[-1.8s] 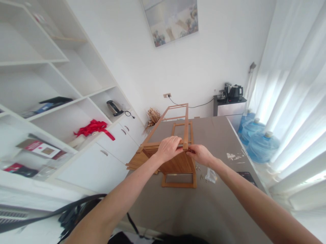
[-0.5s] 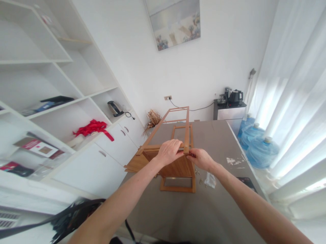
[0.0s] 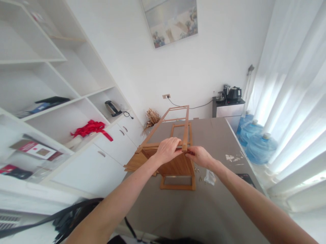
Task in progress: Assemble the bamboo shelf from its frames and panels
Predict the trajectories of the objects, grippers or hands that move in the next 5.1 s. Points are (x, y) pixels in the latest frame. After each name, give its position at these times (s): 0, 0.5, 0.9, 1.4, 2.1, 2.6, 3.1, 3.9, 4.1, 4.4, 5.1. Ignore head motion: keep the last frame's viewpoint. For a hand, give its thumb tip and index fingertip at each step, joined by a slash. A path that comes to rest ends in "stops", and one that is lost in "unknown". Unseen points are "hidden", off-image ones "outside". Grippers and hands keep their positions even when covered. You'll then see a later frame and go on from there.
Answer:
bamboo side frame: (170, 125) (169, 124) (168, 124) (168, 124) (168, 124) (166, 125) (162, 126) (156, 127) (155, 128) stops
slatted bamboo shelf panel: (175, 165) (174, 164) (174, 164) (174, 164) (173, 163) (171, 163) (167, 165) (159, 165) (158, 166) (157, 167) (155, 166)
small metal hex key: hidden hidden hidden hidden hidden (189, 139) (181, 137) (176, 140) (176, 141) (173, 141) (173, 144)
left hand: (183, 150)/(180, 145) (183, 148)/(180, 143) (182, 147)/(179, 143) (183, 148)/(179, 142) (182, 148)/(179, 143) (182, 150)/(178, 143) (180, 149)/(176, 144) (176, 151)/(172, 145) (176, 152)/(171, 146) (175, 154)/(171, 147) (174, 154)/(170, 148)
right hand: (188, 155)/(189, 157) (187, 153)/(188, 154) (186, 152)/(187, 154) (187, 152)/(187, 154) (187, 153)/(187, 154) (195, 139)/(189, 141) (185, 138)/(181, 141) (181, 140)/(178, 143) (180, 139)/(176, 142) (177, 141)/(174, 143) (176, 142)/(174, 145)

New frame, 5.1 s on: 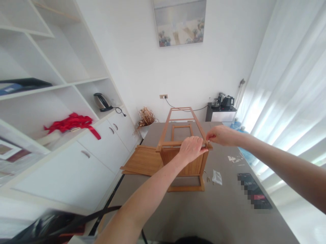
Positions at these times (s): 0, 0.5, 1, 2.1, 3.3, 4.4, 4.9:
small metal hex key: (208, 140) (207, 140) (206, 140) (204, 142) (200, 129) (209, 140) (208, 140)
right hand: (212, 139)/(208, 142) (210, 139)/(207, 142) (210, 140)/(208, 143) (210, 145)/(212, 148) (202, 130)/(200, 130) (212, 140)/(214, 144) (213, 140)/(216, 144)

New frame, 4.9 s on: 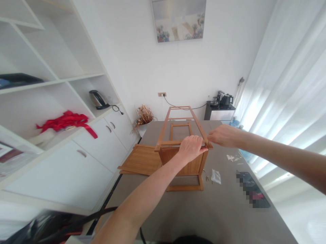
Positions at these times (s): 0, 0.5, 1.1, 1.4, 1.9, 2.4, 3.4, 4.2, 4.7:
bamboo side frame: (181, 123) (179, 124) (179, 125) (186, 124) (187, 129) (180, 127) (181, 128) (178, 124) (171, 135)
slatted bamboo shelf panel: (184, 162) (182, 164) (183, 165) (188, 164) (194, 166) (192, 156) (195, 158) (198, 152) (201, 151)
left hand: (207, 150)/(200, 145) (207, 150)/(199, 144) (207, 149)/(199, 144) (206, 147)/(201, 142) (207, 145)/(201, 140) (200, 126)/(197, 127) (196, 126)/(202, 120) (177, 127)/(181, 121) (172, 131)/(172, 127)
right hand: (214, 140)/(217, 144) (212, 142)/(215, 147) (214, 144)/(210, 143) (209, 150)/(202, 145) (209, 147)/(205, 145) (205, 133)/(201, 134) (204, 130)/(200, 134) (189, 126)/(189, 130) (179, 132)/(180, 133)

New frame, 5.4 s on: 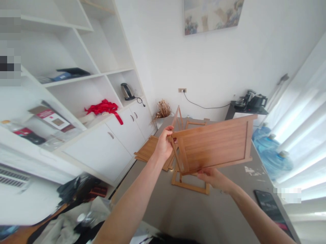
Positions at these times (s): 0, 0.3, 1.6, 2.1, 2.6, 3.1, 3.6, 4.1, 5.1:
bamboo side frame: (176, 130) (175, 129) (179, 141) (181, 140) (180, 132) (185, 137) (186, 140) stops
slatted bamboo shelf panel: (214, 144) (211, 142) (205, 161) (217, 164) (216, 161) (222, 180) (221, 185) (221, 188) (220, 188)
left hand: (172, 133)/(172, 130) (170, 134)/(170, 131) (174, 173)/(172, 168) (171, 167)/(173, 165) (172, 152)/(170, 145) (179, 157)/(181, 155) (184, 165)/(186, 161) (184, 167)/(182, 158) (189, 178)/(192, 176)

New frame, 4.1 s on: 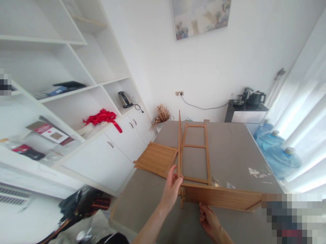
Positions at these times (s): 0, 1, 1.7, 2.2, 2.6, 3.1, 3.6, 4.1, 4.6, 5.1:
bamboo side frame: (180, 148) (178, 148) (176, 149) (180, 144) (174, 148) (180, 146) (185, 143) (192, 131) (190, 133) (189, 132)
slatted bamboo shelf panel: (223, 197) (222, 197) (217, 198) (211, 193) (192, 202) (189, 204) (188, 196) (186, 174) (185, 175) (183, 174)
left hand: (181, 177)/(178, 167) (185, 190)/(189, 187) (183, 191)/(181, 176) (185, 176)/(177, 159) (197, 167)/(198, 148) (208, 178)/(209, 159) (213, 179)/(213, 161) (217, 176)/(217, 157) (212, 176)/(215, 159) (208, 178)/(216, 159)
right hand: (200, 203)/(203, 208) (199, 207)/(203, 211) (207, 192)/(205, 187) (206, 179)/(209, 184) (206, 183)/(205, 183) (211, 192)/(207, 191) (210, 191)/(209, 191) (210, 180)/(208, 179) (209, 181)/(208, 181) (226, 187)/(218, 182)

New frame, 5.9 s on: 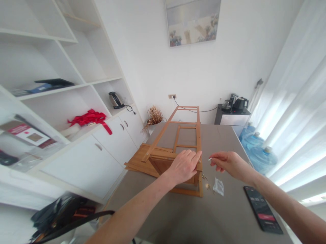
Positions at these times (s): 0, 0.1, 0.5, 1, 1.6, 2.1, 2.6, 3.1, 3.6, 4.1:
bamboo side frame: (180, 131) (180, 131) (179, 131) (177, 131) (171, 132) (169, 131) stops
slatted bamboo shelf panel: (174, 169) (174, 170) (173, 170) (171, 171) (164, 171) (162, 169) (161, 168) (160, 169) (160, 172) (161, 172)
small metal hex key: (210, 159) (207, 158) (200, 157) hidden hidden hidden hidden hidden (189, 165) (191, 158)
left hand: (195, 169)/(202, 154) (195, 170)/(202, 154) (195, 169)/(200, 159) (195, 167)/(197, 162) (194, 167)/(194, 161) (193, 164)/(194, 155) (191, 163)/(193, 154) (192, 164)/(194, 143) (187, 167)/(182, 161) (185, 168)/(181, 160)
right hand: (213, 160)/(210, 162) (210, 160)/(208, 162) (201, 159)/(200, 163) (204, 161)/(203, 167) (196, 160)/(201, 166) (191, 156)/(195, 170) (199, 159)/(198, 162) (195, 162)/(197, 164) (194, 166)/(196, 166) (192, 158)/(197, 161)

